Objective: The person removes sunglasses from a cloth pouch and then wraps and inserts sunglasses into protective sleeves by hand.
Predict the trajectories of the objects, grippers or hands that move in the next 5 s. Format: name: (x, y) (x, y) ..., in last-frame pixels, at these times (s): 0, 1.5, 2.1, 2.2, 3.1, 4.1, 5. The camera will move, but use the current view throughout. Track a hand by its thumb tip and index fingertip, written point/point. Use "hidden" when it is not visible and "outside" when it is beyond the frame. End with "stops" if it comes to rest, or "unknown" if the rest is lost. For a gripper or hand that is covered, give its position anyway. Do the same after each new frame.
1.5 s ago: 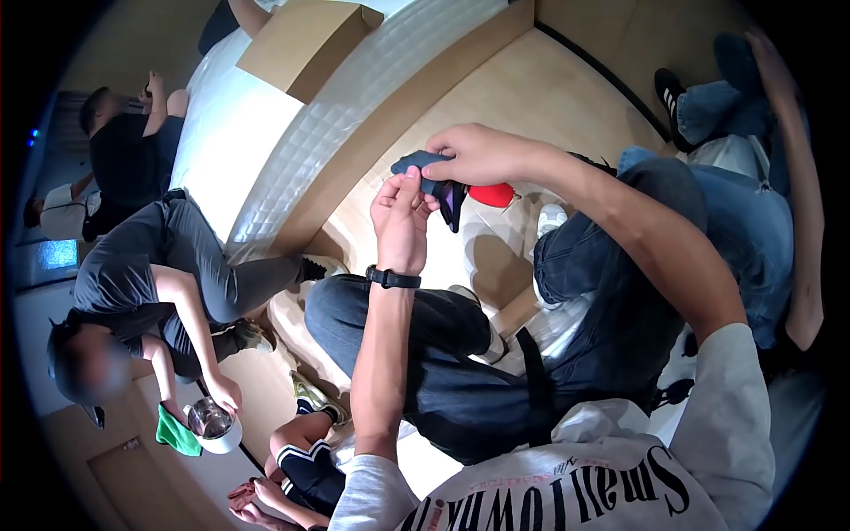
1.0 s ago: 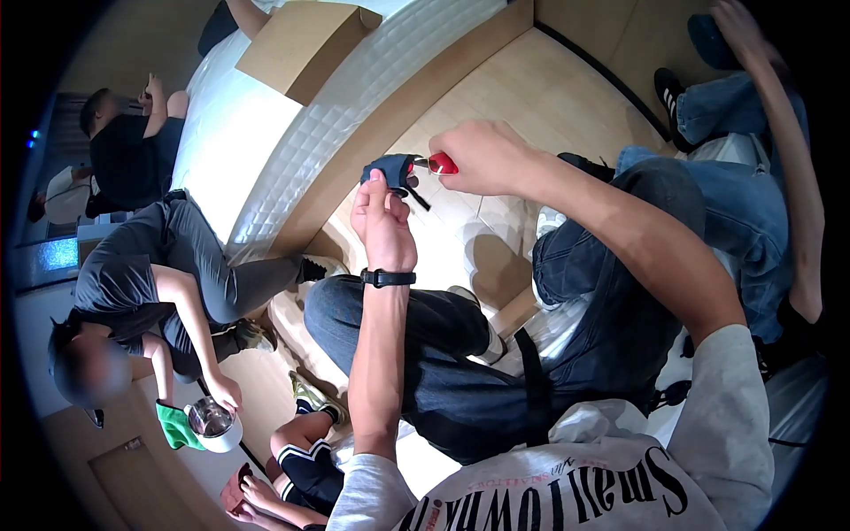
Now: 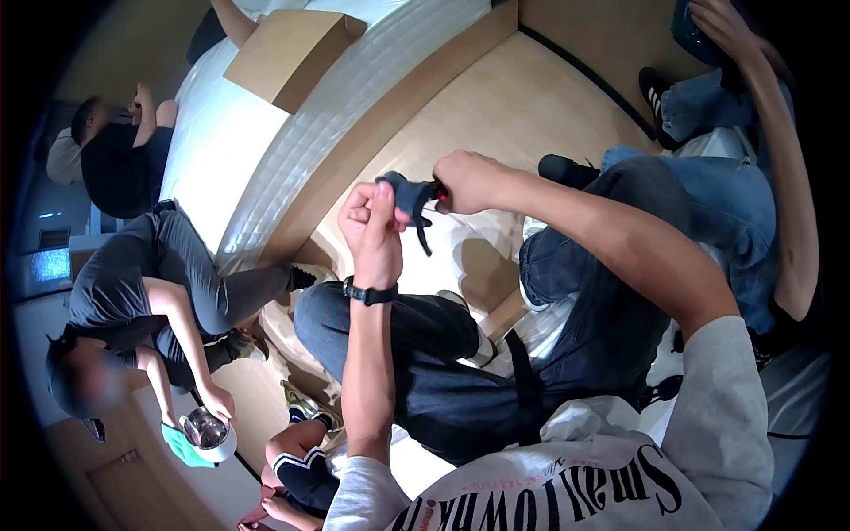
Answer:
red-lens sunglasses with gold frame: (440, 194) (358, 219) (387, 234) (380, 229) (421, 237) hidden (336, 106)
dark grey and purple cloth pouch: (409, 198) (458, 226) (442, 221) (442, 221) (446, 199) (380, 275) (422, 136)
left hand: (383, 185)/(386, 199) (335, 193)/(354, 201) (398, 227)/(405, 230) (389, 223)/(397, 225) (414, 215)/(420, 213) (376, 336)/(360, 265) (429, 292)/(431, 222)
right hand: (445, 204)/(449, 192) (418, 219)/(414, 200) (455, 248)/(455, 248) (454, 243)/(457, 243) (431, 191)/(428, 172) (425, 363)/(361, 305) (390, 108)/(396, 127)

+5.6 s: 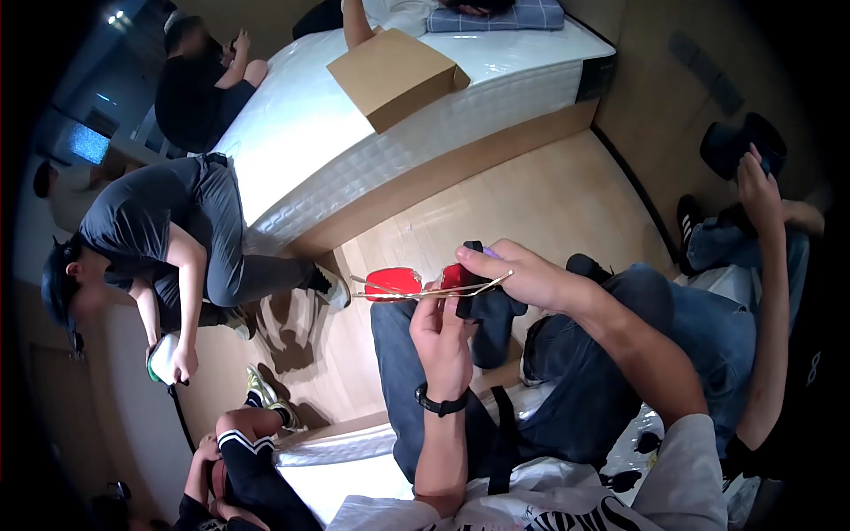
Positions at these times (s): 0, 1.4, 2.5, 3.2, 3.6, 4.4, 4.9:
red-lens sunglasses with gold frame: (425, 281) (447, 321) (445, 293) (458, 300) (475, 303) hidden hidden
dark grey and purple cloth pouch: (487, 299) (492, 286) (501, 343) (504, 294) (518, 287) (520, 297) (491, 317)
left hand: (454, 298)/(449, 275) (435, 302)/(440, 312) (458, 298)/(477, 277) (489, 316)/(505, 303) (494, 318)/(521, 308) (510, 318)/(527, 299) (491, 332)/(515, 293)
right hand: (461, 243)/(458, 287) (482, 291)/(470, 268) (498, 344)/(478, 323) (491, 262)/(489, 240) (502, 234)/(502, 219) (502, 240)/(498, 220) (469, 287)/(466, 272)

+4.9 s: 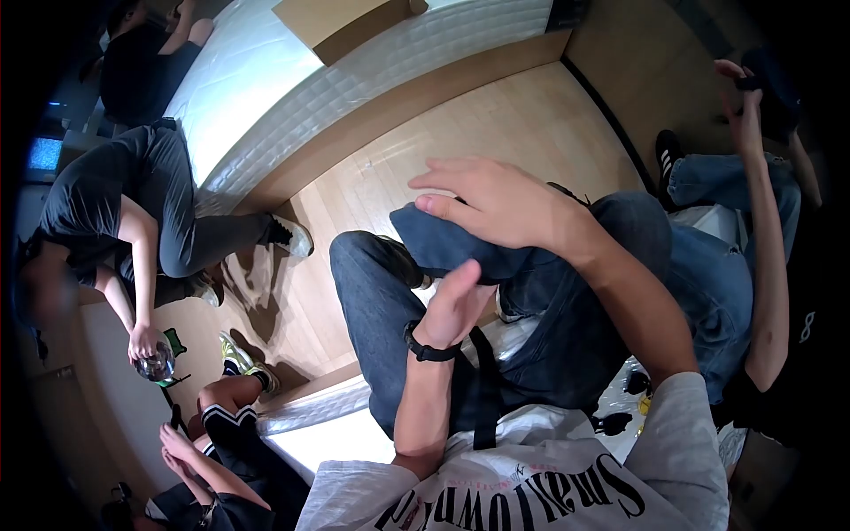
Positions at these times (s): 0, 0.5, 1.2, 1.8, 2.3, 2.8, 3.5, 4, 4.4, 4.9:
red-lens sunglasses with gold frame: hidden (359, 230) (384, 223) (411, 200) (414, 204) (425, 200) hidden hidden (402, 193) (420, 194)
dark grey and purple cloth pouch: (458, 242) (425, 231) (434, 230) (447, 233) (457, 239) (463, 240) (457, 230) (443, 223) (428, 216) (451, 221)
left hand: (458, 255)/(485, 210) (398, 268)/(417, 199) (428, 241)/(447, 201) (470, 243)/(471, 237) (457, 245)/(458, 224) (462, 232)/(462, 232) (457, 228)/(466, 223) (454, 230)/(460, 225) (434, 227)/(430, 206) (411, 226)/(405, 195)
right hand: (428, 203)/(423, 188) (425, 177)/(425, 162) (416, 218)/(399, 192) (447, 228)/(425, 215) (463, 234)/(441, 219) (464, 196)/(459, 183) (429, 189)/(424, 150) (422, 202)/(430, 197) (424, 194)/(426, 187) (417, 180)/(425, 188)

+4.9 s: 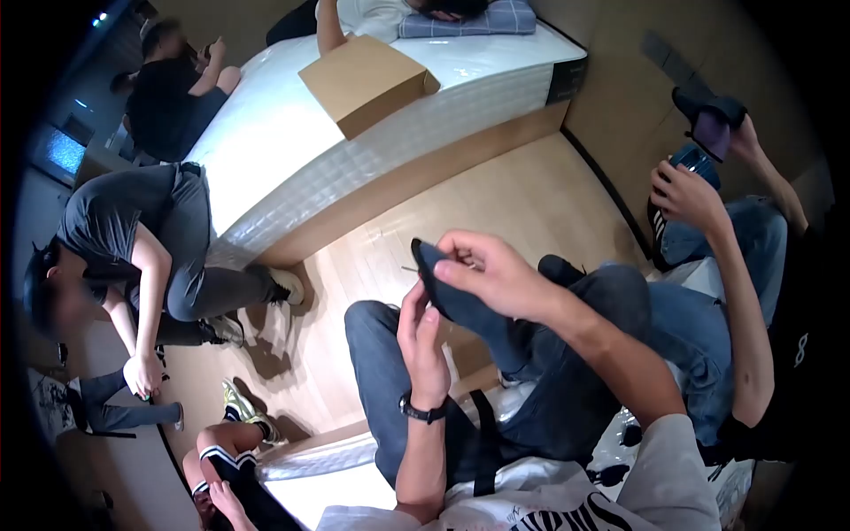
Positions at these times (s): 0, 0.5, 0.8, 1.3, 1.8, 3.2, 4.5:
red-lens sunglasses with gold frame: (436, 277) (452, 279) (466, 264) (495, 245) (511, 242) (449, 238) hidden
dark grey and purple cloth pouch: (461, 300) (481, 304) (481, 292) (490, 275) (509, 261) (420, 285) (453, 323)
left hand: (427, 303)/(422, 275) (442, 303)/(432, 293) (402, 308)/(393, 300) (416, 340)/(419, 338) (520, 318)/(506, 289) (385, 316)/(394, 306) (434, 304)/(428, 307)
right hand: (435, 268)/(441, 274) (450, 250)/(450, 277) (457, 235)/(453, 264) (496, 192)/(485, 217) (553, 173)/(547, 210) (436, 254)/(434, 254) (447, 307)/(451, 283)

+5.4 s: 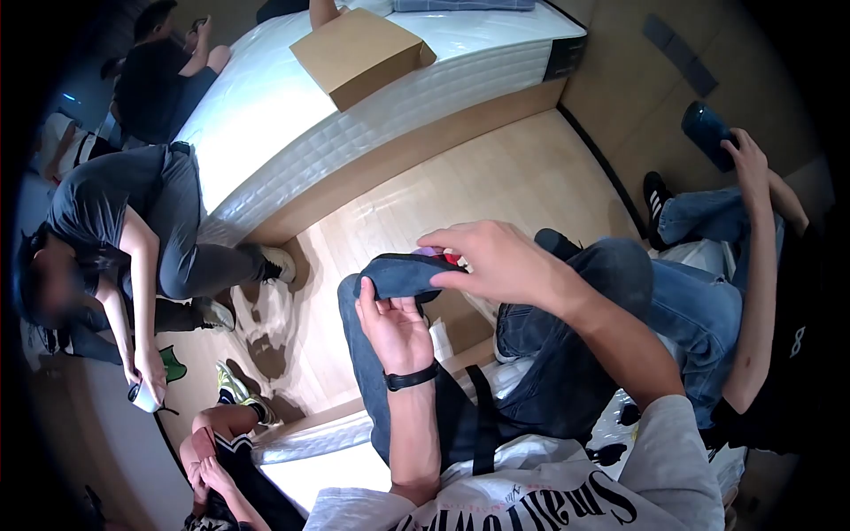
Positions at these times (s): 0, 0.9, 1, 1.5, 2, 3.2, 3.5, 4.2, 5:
red-lens sunglasses with gold frame: (450, 258) (423, 258) (423, 255) hidden hidden hidden hidden hidden (460, 257)
dark grey and purple cloth pouch: (406, 275) (386, 281) (386, 280) (395, 287) (405, 285) (410, 272) (428, 255) (443, 185) (457, 202)
left hand: (364, 281)/(374, 276) (342, 291)/(351, 293) (344, 290)/(352, 290) (349, 294)/(355, 296) (356, 285)/(357, 293) (390, 284)/(380, 271) (470, 286)/(426, 243) (406, 347)/(404, 325) (425, 299)/(418, 282)
right hand: (443, 280)/(427, 243) (441, 280)/(438, 257) (440, 278)/(439, 257) (441, 272)/(442, 262) (442, 257)/(443, 249) (458, 276)/(447, 251) (487, 281)/(491, 270) (459, 193)/(442, 214) (447, 218)/(426, 208)

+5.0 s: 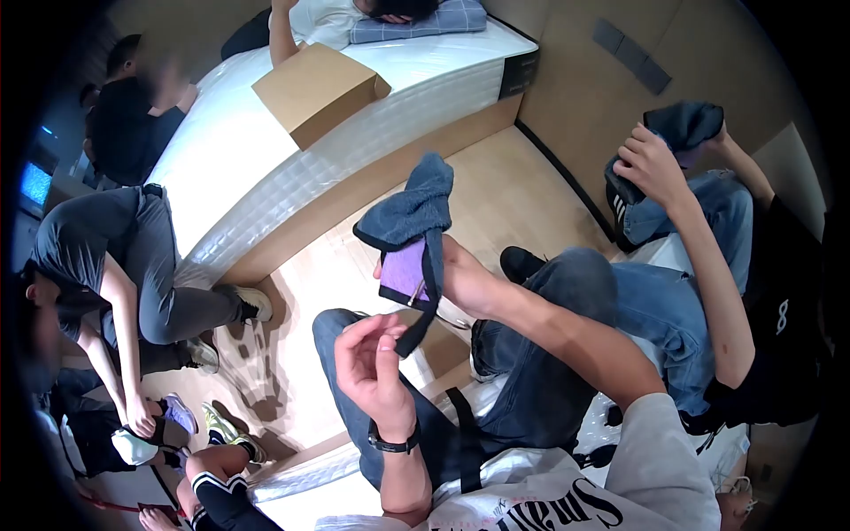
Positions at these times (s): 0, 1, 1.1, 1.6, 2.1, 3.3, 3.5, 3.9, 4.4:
red-lens sunglasses with gold frame: (417, 291) hidden hidden hidden hidden hidden hidden (403, 331) (416, 361)
dark grey and purple cloth pouch: (409, 239) (384, 261) (384, 262) (393, 258) (380, 308) (369, 312) (377, 312) (393, 324) (419, 338)
left hand: (385, 334)/(377, 320) (403, 328)/(389, 324) (385, 326)/(382, 325) (372, 327)/(379, 316) (361, 330)/(380, 289) (375, 319)/(371, 293) (397, 318)/(375, 291) (409, 322)/(388, 296) (376, 307)/(407, 298)
right hand: (400, 255)/(381, 247) (394, 306)/(390, 296) (399, 298)/(398, 287) (391, 287)/(394, 284) (394, 335)/(391, 325) (393, 266)/(389, 266) (390, 327)/(378, 281) (391, 309)/(383, 284) (438, 291)/(429, 279)

